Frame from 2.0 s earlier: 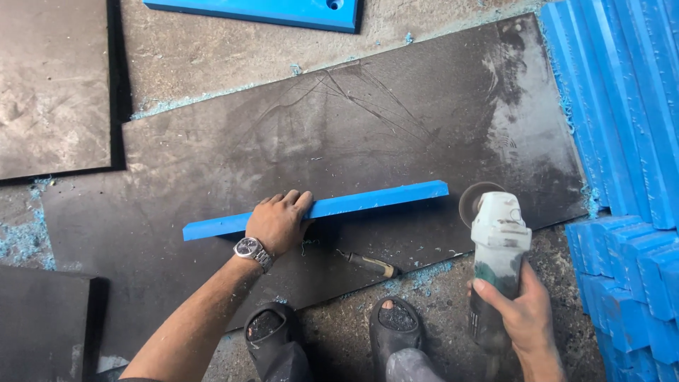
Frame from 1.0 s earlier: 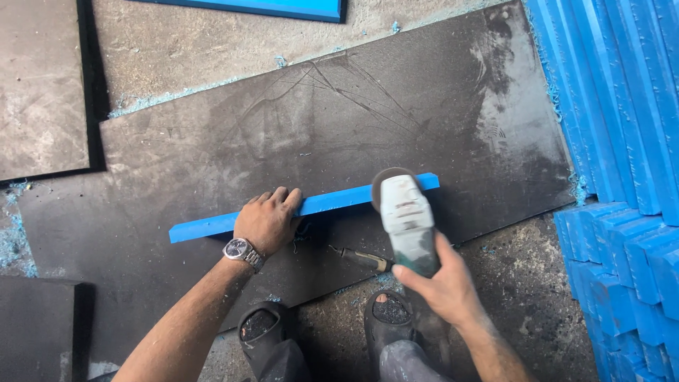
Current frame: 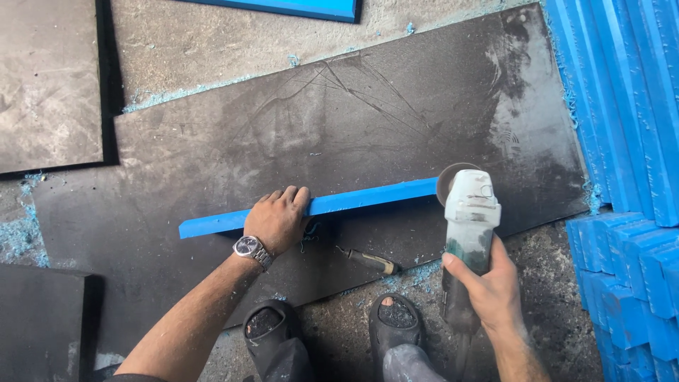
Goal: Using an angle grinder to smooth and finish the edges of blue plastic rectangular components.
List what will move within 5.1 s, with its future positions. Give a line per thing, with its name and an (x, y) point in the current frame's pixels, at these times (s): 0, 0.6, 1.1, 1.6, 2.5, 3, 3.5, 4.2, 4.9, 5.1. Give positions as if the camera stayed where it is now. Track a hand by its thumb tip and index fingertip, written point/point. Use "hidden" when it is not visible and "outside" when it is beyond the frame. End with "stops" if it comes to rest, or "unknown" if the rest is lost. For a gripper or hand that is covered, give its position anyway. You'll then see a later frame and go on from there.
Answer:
blue plastic bar with two holes: (314, 206) (315, 208) (385, 202) (391, 199) stops
white and green angle grinder: (468, 240) (460, 247) (485, 248) (381, 266) (413, 253) (342, 273) (374, 263) (322, 280) (323, 287) (406, 270)
left hand: (309, 218)/(301, 198) (259, 228)/(249, 210) (285, 237)/(281, 214) (290, 234)/(287, 211) (281, 236)/(280, 212) stops
right hand: (446, 259)/(463, 230) (443, 268)/(451, 241) (469, 276)/(480, 241) (376, 301)/(393, 249) (400, 286)/(410, 244) (338, 307)/(352, 248) (365, 297)/(376, 245) (321, 317)/(329, 255) (323, 323)/(332, 265) (398, 300)/(405, 255)

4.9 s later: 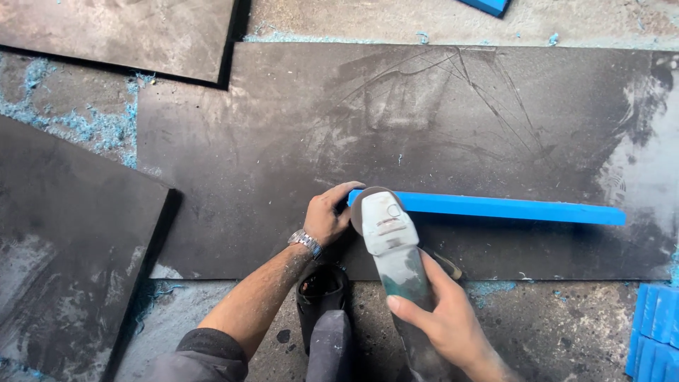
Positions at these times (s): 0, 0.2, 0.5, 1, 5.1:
blue plastic bar with two holes: (484, 208) (487, 207) (490, 209) (478, 207) (605, 200)
white and green angle grinder: (399, 267) (481, 277) (472, 276) (596, 295) hidden
left hand: (357, 207)/(360, 185) (354, 207)/(362, 183) (360, 214)/(371, 187) (362, 212)/(369, 188) (598, 292)/(657, 263)
right hand: (395, 302)/(409, 249) (469, 303)/(479, 263) (466, 310)/(476, 261) (588, 304)/(583, 281) unknown

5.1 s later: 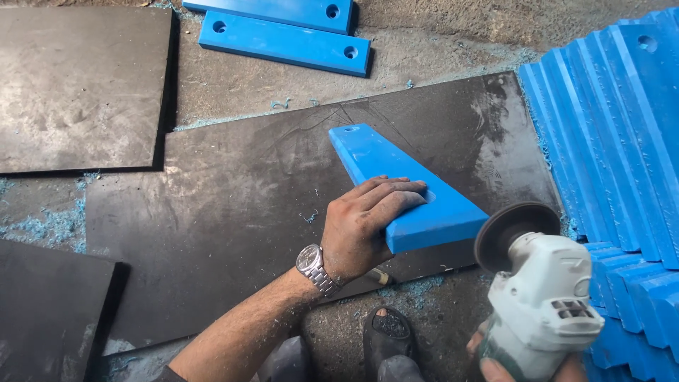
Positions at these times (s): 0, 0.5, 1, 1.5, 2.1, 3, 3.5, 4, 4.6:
blue plastic bar with two holes: (387, 175) (396, 186) (392, 190) (366, 185) (352, 210) (350, 217) (345, 217) stops
white and green angle grinder: hidden hidden (565, 351) (551, 323) (511, 287) (479, 253) (407, 252) (408, 251) (489, 263)
left hand: (416, 236)/(420, 201) (431, 265)/(440, 234) (426, 274)/(433, 243) (352, 199)/(361, 173) (385, 214)/(391, 197) (293, 230)/(292, 207) (291, 230)/(290, 208) (290, 232)/(290, 209) (291, 231)/(287, 214)

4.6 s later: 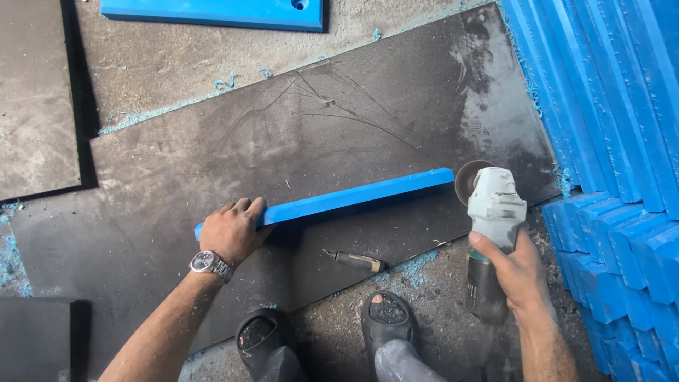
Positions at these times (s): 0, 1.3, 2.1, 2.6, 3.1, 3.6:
blue plastic bar with two holes: (326, 203) (343, 205) (400, 196) (395, 197) (406, 195) (403, 199)
white and green angle grinder: (493, 236) (520, 246) (386, 261) (445, 246) (337, 276) (338, 284)
left hand: (267, 228)/(258, 209) (283, 236)/(277, 212) (291, 243)/(294, 218) (291, 239)/(290, 214) (297, 241)/(293, 218) (299, 242)/(295, 219)
right hand: (475, 238)/(486, 220) (504, 255)/(509, 231) (374, 291)/(391, 248) (427, 261)/(438, 238) (327, 312)/(339, 255) (330, 315)/(343, 262)

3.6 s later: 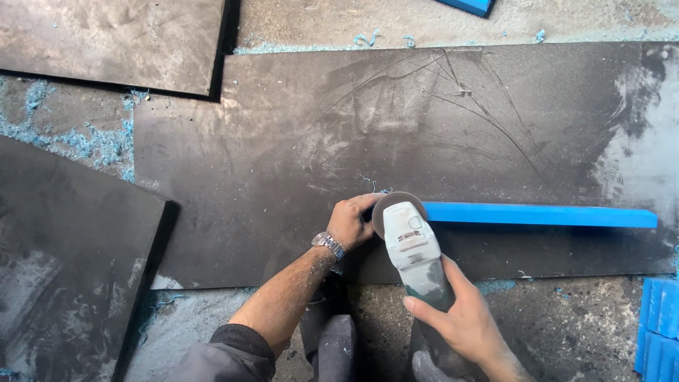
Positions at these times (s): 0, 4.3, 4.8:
blue plastic bar with two holes: (513, 214) (601, 265) (541, 258)
left hand: (381, 218)/(387, 195) outside/(668, 364) (508, 375)/(548, 343)

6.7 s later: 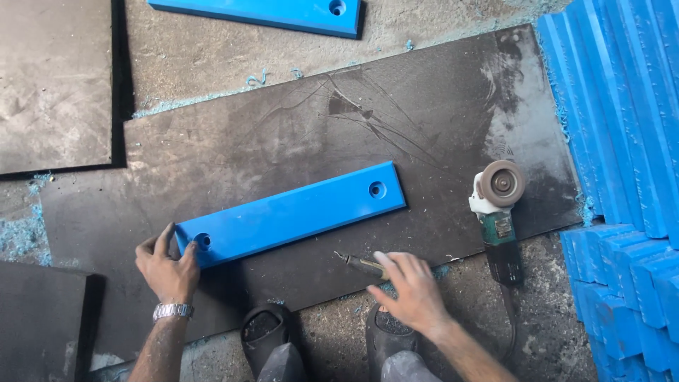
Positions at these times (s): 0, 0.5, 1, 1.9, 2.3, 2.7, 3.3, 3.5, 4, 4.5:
blue plastic bar with two holes: (291, 214) (249, 225) (230, 217) stops
small hand deburring tool: (366, 265) (418, 207) (399, 179) (413, 179) (420, 179) (353, 185) (287, 211) (284, 207) (306, 231) hidden
left hand: (194, 245)/(172, 225) (318, 241)/(298, 186) (325, 245)/(309, 184) (327, 247)/(310, 186) (325, 245)/(311, 186) (320, 238)/(293, 184) (285, 252)/(252, 200) (285, 253)/(255, 202) stops
right hand: (371, 287)/(381, 251) (413, 225)/(413, 208) (399, 188)/(394, 179) (379, 206)/(384, 203) (415, 181)/(422, 178) (349, 194)/(346, 178) (290, 222)/(289, 212) (288, 217)/(288, 211) (302, 235)/(320, 236) (283, 215)/(287, 206)

